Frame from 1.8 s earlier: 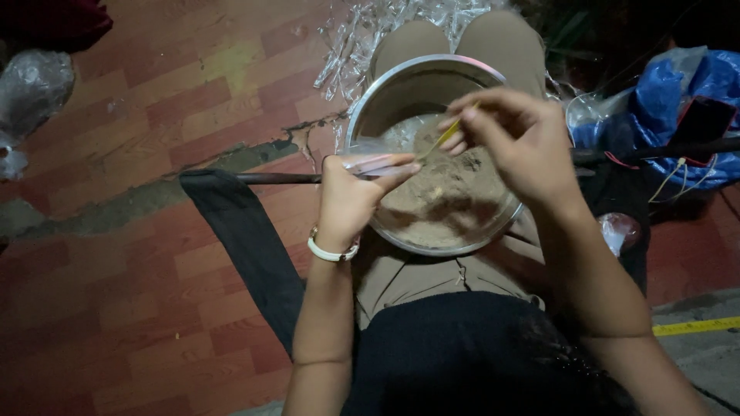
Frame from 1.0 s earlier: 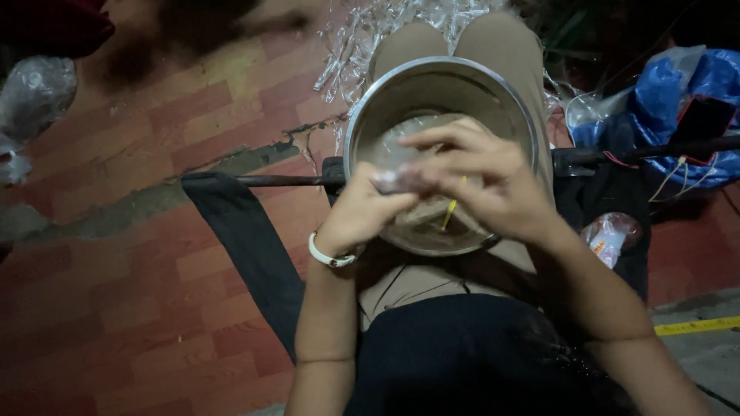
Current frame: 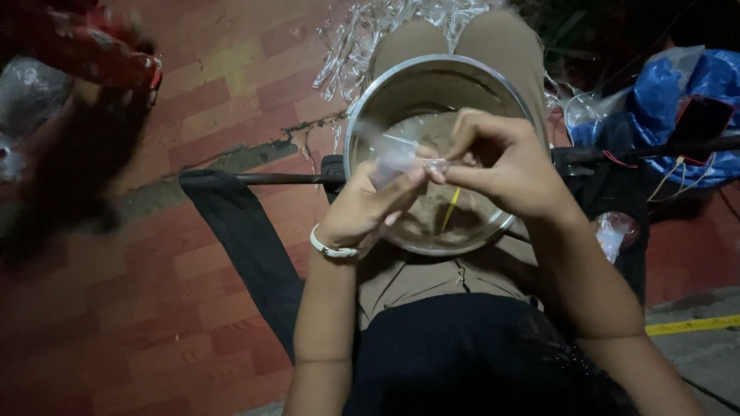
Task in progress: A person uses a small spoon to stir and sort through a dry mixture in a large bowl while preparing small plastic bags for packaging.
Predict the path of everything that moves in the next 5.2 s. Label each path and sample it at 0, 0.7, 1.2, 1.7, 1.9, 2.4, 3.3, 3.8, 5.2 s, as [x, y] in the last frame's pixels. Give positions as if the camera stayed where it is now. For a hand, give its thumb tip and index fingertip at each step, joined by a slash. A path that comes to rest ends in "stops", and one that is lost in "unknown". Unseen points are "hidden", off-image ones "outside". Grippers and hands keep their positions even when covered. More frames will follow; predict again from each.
small yellow plastic spoon: [451, 208] [451, 208] [451, 208] [451, 208] [447, 220] [464, 180] [453, 140] [455, 124] [470, 189]
bunch of small clear plastic bags: [391, 162] [381, 167] [388, 161] [372, 169] [349, 170] [353, 168] [366, 167] [378, 161] [390, 163]
small clear plastic bag: [437, 165] [489, 111] hidden hidden hidden hidden hidden hidden hidden
left hand: [426, 166]/[443, 168] [421, 186]/[422, 157] [423, 174]/[428, 167] [420, 169]/[413, 161] [405, 171]/[393, 159] [399, 169]/[396, 155] [413, 183]/[402, 172] [422, 177]/[411, 163] [445, 182]/[437, 169]
right hand: [431, 180]/[443, 165] [521, 63]/[526, 81] [415, 171]/[422, 143] [424, 172]/[426, 155] [453, 226]/[441, 222] [457, 222]/[450, 226] [464, 125]/[458, 112] [466, 106]/[468, 91] [434, 182]/[422, 150]

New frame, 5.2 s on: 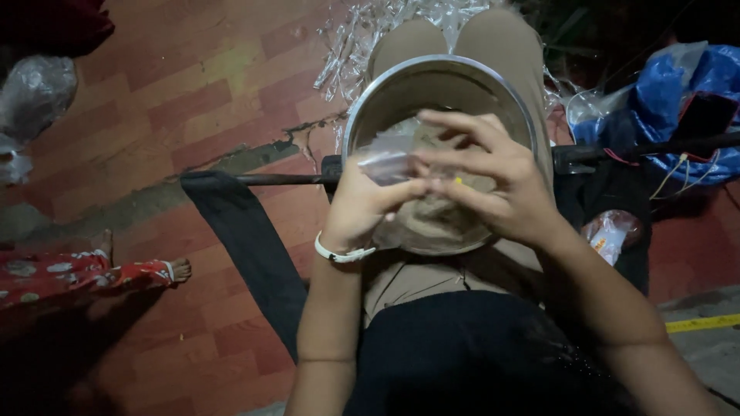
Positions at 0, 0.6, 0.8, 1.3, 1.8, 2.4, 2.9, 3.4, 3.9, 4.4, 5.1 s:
small yellow plastic spoon: [459, 181] [459, 181] [459, 181] [459, 181] [459, 181] [459, 181] [459, 181] [463, 160] [477, 136] [441, 146] hidden
bunch of small clear plastic bags: [385, 164] [371, 172] [418, 192] [392, 157] [374, 162] [388, 164] [378, 168] [371, 163] [380, 162] [385, 160] [394, 169]
small clear plastic bag: hidden [491, 174] [477, 147] [404, 116] [485, 113] hidden hidden hidden hidden hidden hidden
left hand: [441, 183]/[432, 169] [410, 185]/[421, 175] [454, 229]/[448, 213] [417, 156]/[444, 178] [416, 179]/[414, 152] [427, 171]/[435, 167] [426, 171]/[422, 167] [418, 163]/[409, 152] [423, 166]/[410, 155] [427, 170]/[421, 153] [436, 190]/[429, 192]
right hand: [428, 183]/[416, 151] [474, 129]/[471, 151] [485, 106]/[454, 116] [434, 158]/[451, 152] [530, 74]/[529, 81] [420, 160]/[422, 140] [451, 186]/[449, 158] [477, 139]/[468, 131] [505, 106]/[489, 93] [466, 136]/[446, 125] [435, 176]/[417, 168]

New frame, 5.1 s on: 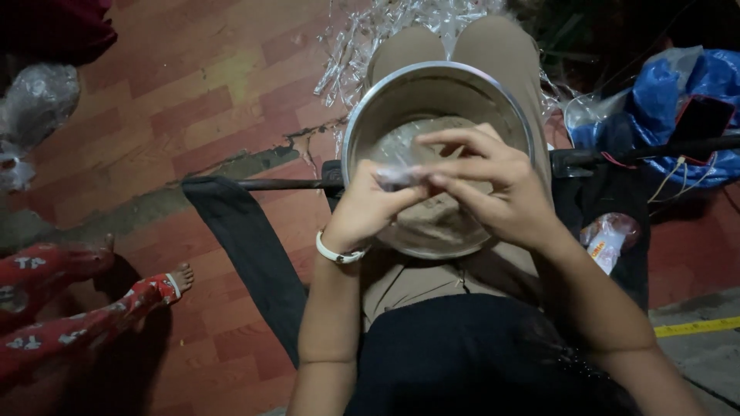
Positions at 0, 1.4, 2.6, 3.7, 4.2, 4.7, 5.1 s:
small yellow plastic spoon: hidden [463, 197] [463, 197] [454, 164] [477, 118] [459, 138] [460, 191]
bunch of small clear plastic bags: [393, 171] [399, 167] [362, 161] [371, 163] [382, 167] [378, 160] [395, 171]
left hand: [435, 191]/[428, 194] [430, 187]/[429, 184] [409, 157]/[409, 155] [413, 175]/[408, 165] [419, 180]/[414, 177] [409, 159]/[420, 160] [442, 189]/[435, 187]
right hand: [433, 178]/[415, 170] [428, 170]/[447, 167] [430, 155]/[431, 155] [459, 155]/[454, 144] [491, 89]/[482, 70] [495, 141]/[475, 133] [437, 188]/[425, 171]

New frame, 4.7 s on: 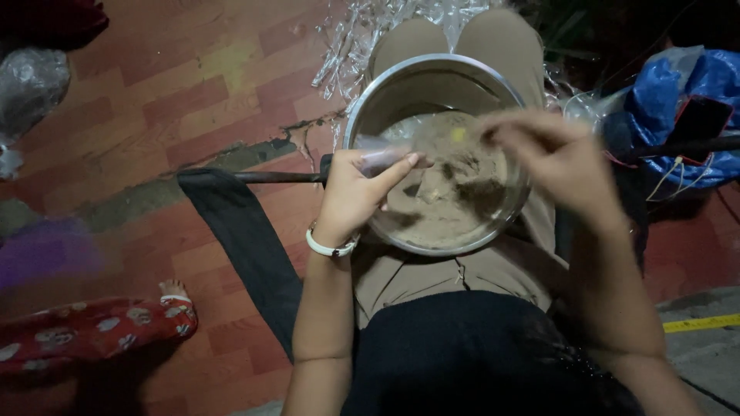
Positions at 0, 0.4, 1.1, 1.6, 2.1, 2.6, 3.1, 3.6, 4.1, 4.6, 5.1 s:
small yellow plastic spoon: [465, 134] [466, 189] [466, 189] [466, 189] [466, 189] [466, 189] [466, 189] [466, 189] [466, 185] [469, 156] [475, 120]
bunch of small clear plastic bags: [382, 155] [398, 167] [430, 224] [425, 182] [412, 161] [393, 160] [389, 164] [351, 147] [366, 162] [385, 165] [396, 164]
small clear plastic bag: hidden hidden [550, 98] [485, 113] [447, 148] [454, 137] hidden hidden hidden hidden hidden
left hand: [413, 155]/[424, 156] [446, 186]/[439, 184] [450, 264]/[473, 251] [457, 193]/[470, 201] [434, 172]/[450, 176] [432, 174]/[426, 146] [406, 159]/[433, 168] [388, 132]/[401, 153] [421, 172]/[419, 159] [430, 178]/[422, 163] [436, 181]/[429, 169]
right hand: [501, 138]/[481, 129] [442, 185]/[430, 167] [574, 60]/[552, 73] [504, 100]/[466, 103] [443, 162]/[461, 154] [476, 113]/[474, 117] [552, 35]/outside [434, 165]/[438, 166] [473, 205]/[460, 193] [480, 141]/[472, 132] [491, 94]/[477, 81]

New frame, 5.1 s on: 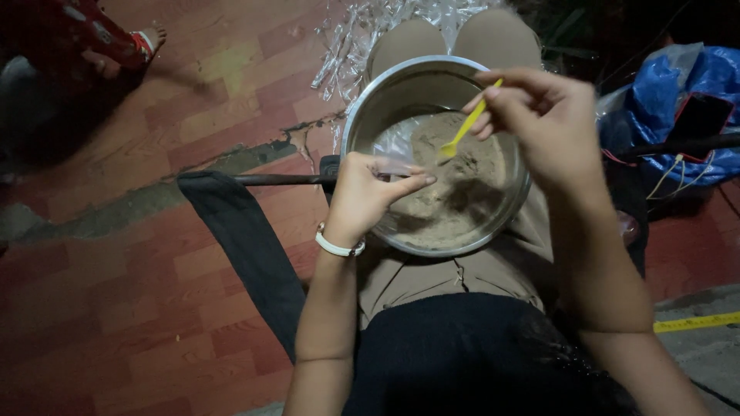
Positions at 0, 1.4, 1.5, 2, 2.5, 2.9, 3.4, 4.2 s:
small yellow plastic spoon: [471, 120] [464, 194] stops
bunch of small clear plastic bags: [393, 164] [388, 176] [399, 170] [414, 174] [403, 167] [393, 174] [394, 168] [369, 164]
small clear plastic bag: hidden [508, 168] [492, 176] [450, 176] [438, 162] [521, 95] hidden hidden
left hand: [433, 181]/[426, 169] [419, 193]/[410, 215] [452, 181]/[450, 184] [457, 183]/[459, 200] [448, 186]/[444, 170] [435, 194]/[435, 179] [436, 176]/[444, 170] [417, 169]/[416, 160]
right hand: [487, 94]/[473, 81] [517, 105]/[496, 120] [496, 132]/[480, 146] [451, 189]/[465, 173] [446, 166]/[449, 163] [557, 40]/[571, 68] [426, 163]/[437, 162] [470, 194]/[465, 177]

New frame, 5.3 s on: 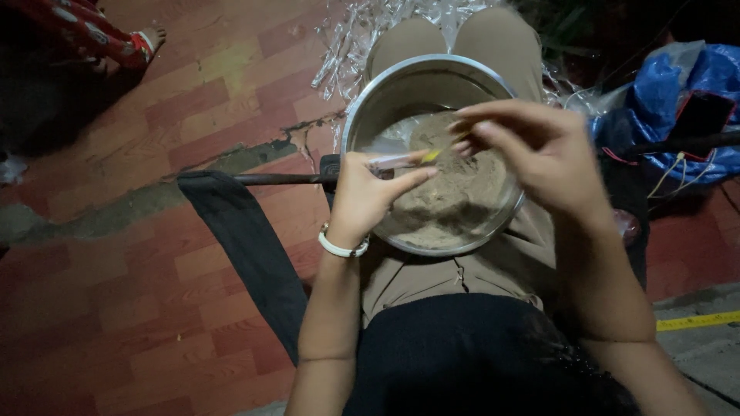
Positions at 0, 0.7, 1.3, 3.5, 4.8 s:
small yellow plastic spoon: [439, 151] [452, 179] [460, 197] [460, 197] [449, 162]
bunch of small clear plastic bags: [391, 161] [402, 169] [405, 174] [398, 166] [371, 161]
left hand: [435, 173]/[426, 154] [451, 191]/[444, 192] [442, 186]/[455, 175] [427, 171]/[448, 177] [424, 178]/[415, 164]
right hand: [475, 131]/[459, 116] [436, 181]/[418, 176] [504, 141]/[480, 164] [518, 43]/[535, 12] [457, 149]/[451, 137]

